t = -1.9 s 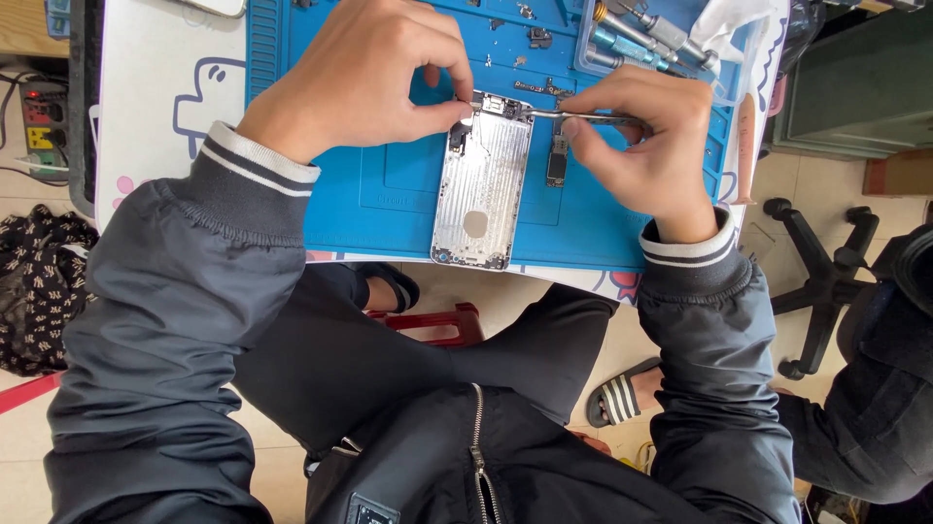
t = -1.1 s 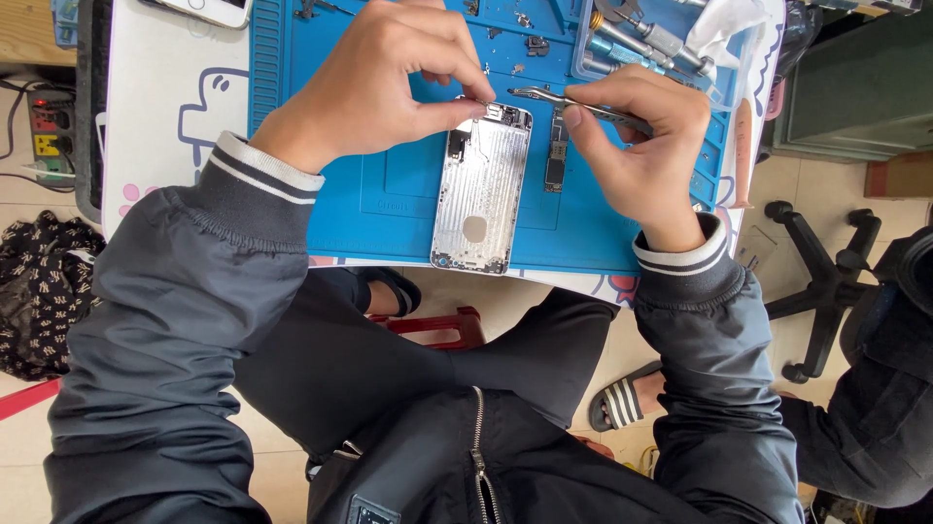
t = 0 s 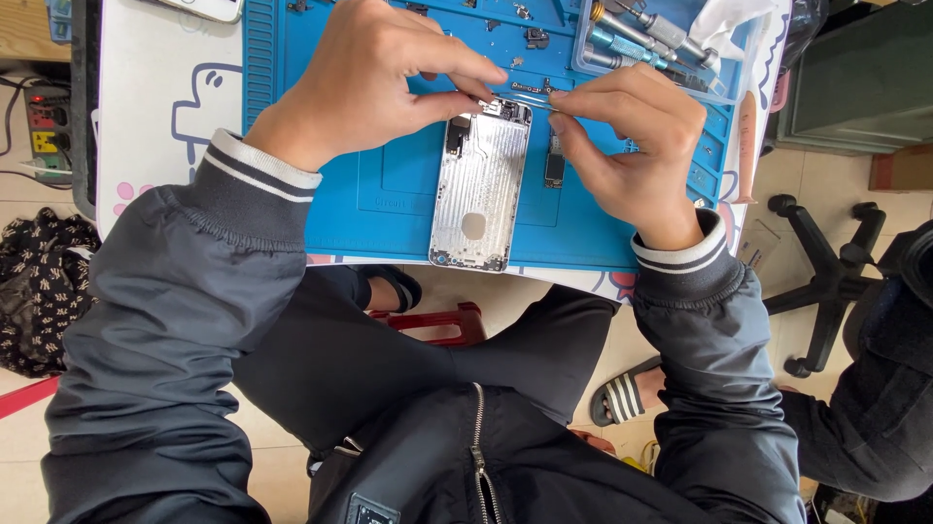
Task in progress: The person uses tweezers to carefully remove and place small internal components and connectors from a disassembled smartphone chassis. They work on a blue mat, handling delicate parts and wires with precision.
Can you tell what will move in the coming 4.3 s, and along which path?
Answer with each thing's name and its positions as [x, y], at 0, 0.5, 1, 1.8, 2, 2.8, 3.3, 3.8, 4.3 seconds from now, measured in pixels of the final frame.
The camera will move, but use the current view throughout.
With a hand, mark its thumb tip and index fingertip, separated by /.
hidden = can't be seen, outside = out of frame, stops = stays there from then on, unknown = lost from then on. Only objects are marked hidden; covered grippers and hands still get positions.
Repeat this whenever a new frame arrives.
metal tweezers: [557, 108] [547, 113] [547, 116] [550, 117] [548, 119] [657, 94] [687, 219] [672, 225] [653, 233]
left hand: [487, 108]/[498, 82] [486, 105]/[489, 97] [486, 105]/[487, 99] [489, 106]/[484, 105] [491, 109]/[485, 111] [496, 96]/[493, 100] [504, 79]/[486, 101] [505, 89]/[493, 108] [500, 88]/[487, 109]
right hand: [556, 106]/[555, 106] [552, 112]/[548, 115] [550, 114]/[549, 116] [550, 118]/[549, 121] [549, 119]/[548, 121] [657, 97]/[653, 84] [678, 203]/[677, 208] [569, 168]/[574, 169] [486, 119]/[496, 130]

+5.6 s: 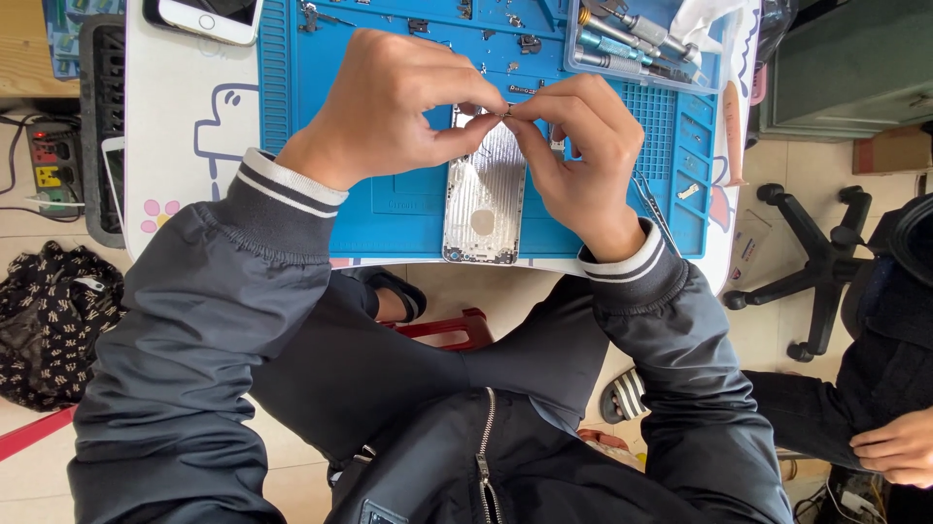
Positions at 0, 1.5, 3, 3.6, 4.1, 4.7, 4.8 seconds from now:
small black flex cable connector: [507, 112] [516, 93] [485, 150] [461, 145] [457, 144] [459, 140] [462, 138]
left hand: [504, 107]/[498, 119] [513, 106]/[512, 102] [466, 118]/[460, 126] [451, 128]/[441, 131] [452, 131]/[448, 133] [456, 136]/[448, 128] [460, 134]/[447, 125]
right hand: [511, 107]/[516, 117] [522, 102]/[520, 98] [486, 155]/[497, 167] [472, 146]/[494, 187] [462, 140]/[489, 185] [467, 136]/[479, 163] [459, 137]/[484, 165]

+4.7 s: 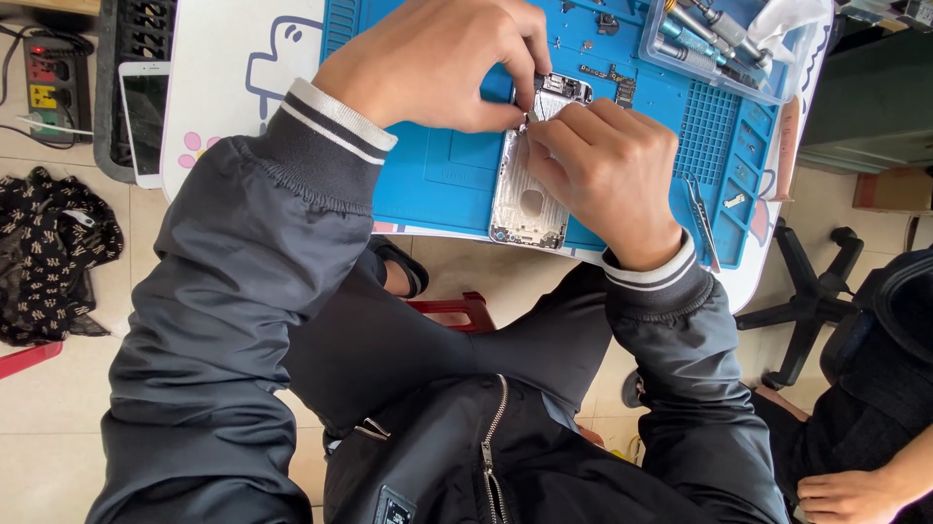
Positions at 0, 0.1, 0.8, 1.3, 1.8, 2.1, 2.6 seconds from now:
right hand: [538, 116]/[545, 147] [530, 117]/[551, 149] [531, 119]/[534, 143] [527, 123]/[525, 134] [522, 128]/[523, 129] [527, 122]/[526, 122] [527, 119]/[529, 119]

